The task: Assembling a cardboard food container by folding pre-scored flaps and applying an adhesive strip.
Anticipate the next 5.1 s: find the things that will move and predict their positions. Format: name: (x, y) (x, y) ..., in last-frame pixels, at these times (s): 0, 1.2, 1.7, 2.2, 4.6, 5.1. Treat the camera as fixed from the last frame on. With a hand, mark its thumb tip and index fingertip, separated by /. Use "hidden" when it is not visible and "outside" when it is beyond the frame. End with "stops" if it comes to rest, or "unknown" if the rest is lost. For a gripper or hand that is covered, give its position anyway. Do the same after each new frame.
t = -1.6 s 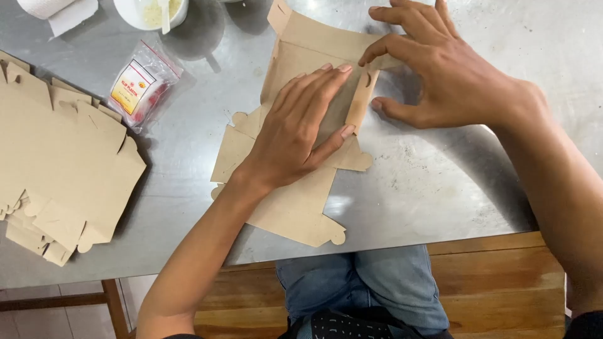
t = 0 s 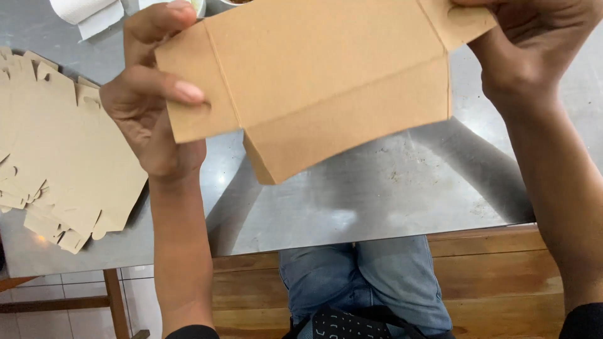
brown die-cut cardboard box blank: (325, 75) (292, 106) (299, 101) (295, 102) (307, 94) (306, 93)
left hand: (191, 95)/(197, 104) (340, 130)/(331, 99) (342, 121)/(341, 86) (329, 108)/(338, 82) (363, 131)/(338, 61) (356, 140)/(333, 61)
right hand: (471, 6)/(460, 8) (349, 127)/(335, 91) (347, 108)/(359, 99) (312, 191)/(292, 186) unknown

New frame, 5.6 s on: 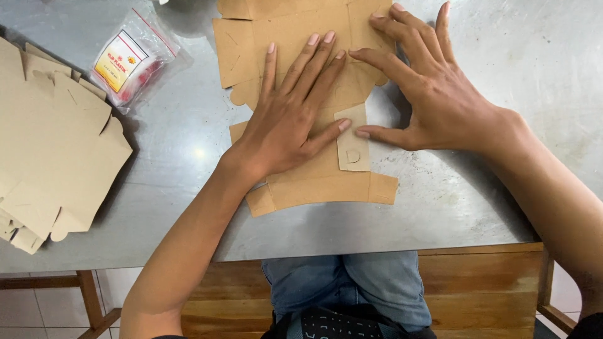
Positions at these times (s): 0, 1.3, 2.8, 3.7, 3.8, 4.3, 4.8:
right hand: (355, 132)/(353, 51) (362, 119)/(366, 45) (360, 108)/(366, 53) (363, 169)/(353, 53) (363, 158)/(355, 53) (362, 120)/(365, 49) (359, 132)/(366, 50)

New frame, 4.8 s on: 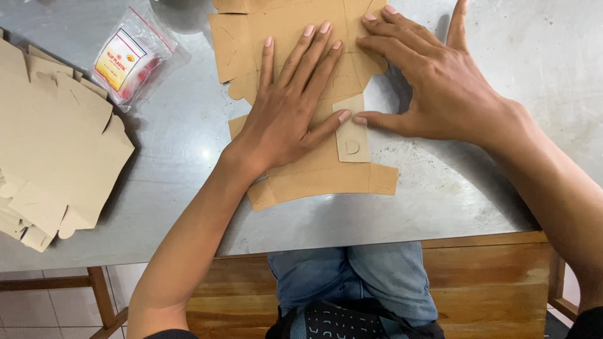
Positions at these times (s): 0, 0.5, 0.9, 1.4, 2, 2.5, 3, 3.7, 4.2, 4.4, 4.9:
right hand: (356, 121)/(361, 38) (362, 158)/(352, 39) (362, 147)/(350, 42) (357, 101)/(361, 37) (363, 128)/(355, 40) (361, 160)/(343, 45) (365, 136)/(350, 40) (362, 108)/(361, 36) (364, 144)/(351, 43) (364, 157)/(348, 45) (363, 151)/(348, 45)

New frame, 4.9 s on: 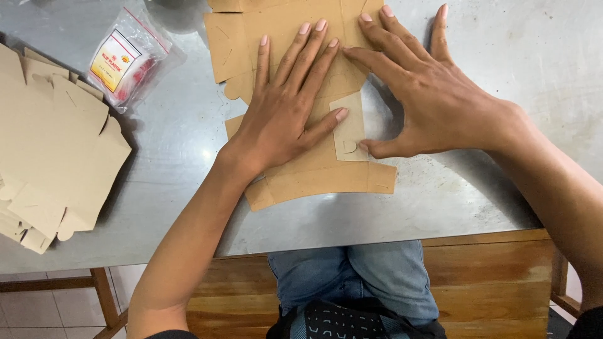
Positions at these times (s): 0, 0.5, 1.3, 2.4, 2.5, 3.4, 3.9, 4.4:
brown die-cut cardboard box blank: (304, 84) (304, 83) (304, 83) (305, 84) (304, 83) (274, 97) (277, 90) (284, 87)
left hand: (348, 109)/(337, 40) (347, 107)/(337, 39) (348, 108)/(336, 39) (347, 107)/(337, 40) (347, 107)/(336, 41) (226, 150)/(205, 100) (236, 151)/(223, 118) (253, 175)/(225, 117)
right hand: (361, 150)/(344, 43) (358, 104)/(356, 37) (359, 143)/(346, 39) (358, 99)/(359, 35) (358, 94)/(361, 34) (304, 145)/(280, 116) (247, 141)/(227, 126) (256, 138)/(230, 114)

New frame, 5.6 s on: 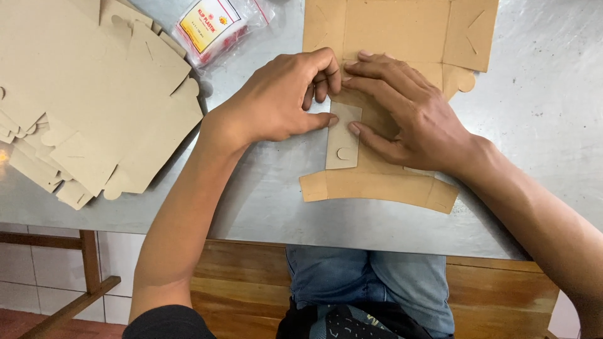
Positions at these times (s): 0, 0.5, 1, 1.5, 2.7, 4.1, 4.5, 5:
left hand: (332, 125)/(332, 94) (330, 168)/(332, 104) (333, 136)/(331, 92) (333, 116)/(334, 89) (332, 145)/(337, 87) (333, 164)/(345, 79) (333, 166)/(346, 81) (333, 126)/(342, 82)
right hand: (350, 123)/(345, 80) (349, 123)/(344, 84) (349, 122)/(342, 86) (352, 119)/(343, 83) (350, 120)/(344, 84) (352, 121)/(345, 86) (351, 121)/(346, 86) (360, 114)/(349, 91)

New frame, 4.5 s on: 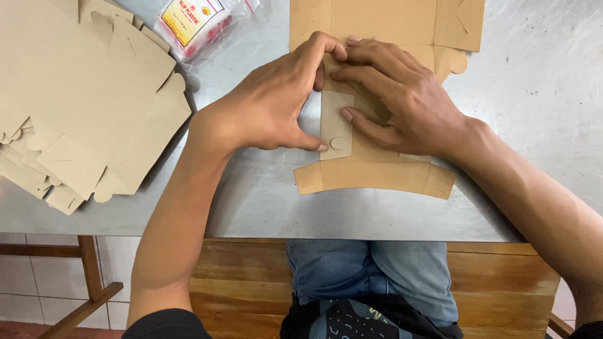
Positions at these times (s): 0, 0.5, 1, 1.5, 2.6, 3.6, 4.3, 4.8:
brown die-cut cardboard box blank: (383, 69) (383, 70) (385, 69) (473, 138) (373, 117) stops
left hand: (328, 156)/(336, 67) (326, 115)/(332, 68) (312, 119)/(342, 103) (321, 134)/(315, 132) (356, 65)/(309, 50) (330, 67)/(322, 33) (414, 150)/(429, 115) (422, 159)/(420, 131)
right hand: (344, 108)/(337, 73) (353, 100)/(340, 77) (462, 114)/(426, 91) (595, 125)/(575, 97) (408, 86)/(447, 83) (432, 74)/(472, 85) (469, 122)/(468, 148) (444, 130)/(443, 146)

